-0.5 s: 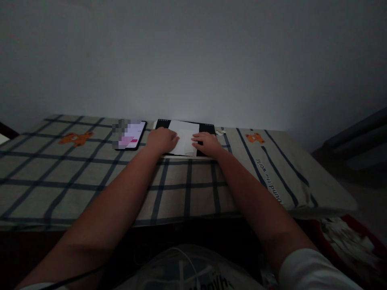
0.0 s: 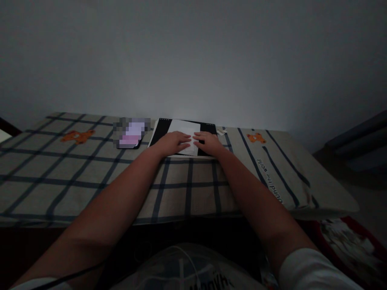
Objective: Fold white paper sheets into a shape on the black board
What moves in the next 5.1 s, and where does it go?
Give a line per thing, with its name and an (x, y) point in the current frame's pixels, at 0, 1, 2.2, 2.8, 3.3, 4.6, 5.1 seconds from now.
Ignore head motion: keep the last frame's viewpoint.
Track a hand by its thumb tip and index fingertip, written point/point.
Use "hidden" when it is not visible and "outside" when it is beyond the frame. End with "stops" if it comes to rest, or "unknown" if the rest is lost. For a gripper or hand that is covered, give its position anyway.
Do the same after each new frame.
left hand: (190, 145)/(191, 140) (188, 146)/(191, 140) (188, 139)/(189, 138) (186, 147)/(191, 139) (186, 153)/(190, 140) (191, 151)/(192, 138) (191, 151)/(193, 140)
right hand: (195, 143)/(192, 137) (193, 147)/(191, 143) (193, 152)/(191, 143) (194, 152)/(191, 143) (194, 152)/(191, 143) (193, 147)/(193, 143) (194, 147)/(192, 141)

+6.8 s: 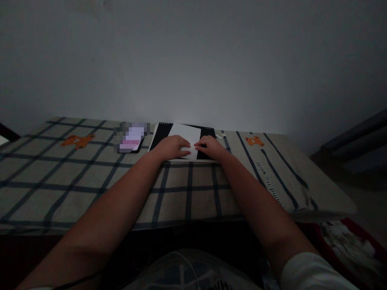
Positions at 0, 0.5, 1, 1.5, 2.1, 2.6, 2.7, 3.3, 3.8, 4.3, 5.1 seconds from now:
white paper sheet: (189, 145) (190, 145) (189, 145) (185, 134) (198, 142) (198, 145) stops
left hand: (190, 153)/(190, 147) (189, 151)/(189, 147) (189, 149)/(189, 148) (183, 128)/(183, 127) (189, 134)/(189, 136) (190, 139)/(189, 139) (191, 139)/(189, 140) (191, 138)/(190, 138) (193, 137)/(193, 138) (196, 141)/(194, 139) (194, 141)/(194, 138)
right hand: (196, 149)/(195, 147) (195, 147)/(195, 148) (195, 147)/(194, 147) (199, 133)/(198, 127) (202, 131)/(204, 134) (199, 135)/(206, 138) (198, 135)/(204, 139) (196, 134)/(197, 132) (195, 138)/(194, 138) (194, 138)/(196, 137) (196, 134)/(199, 139)

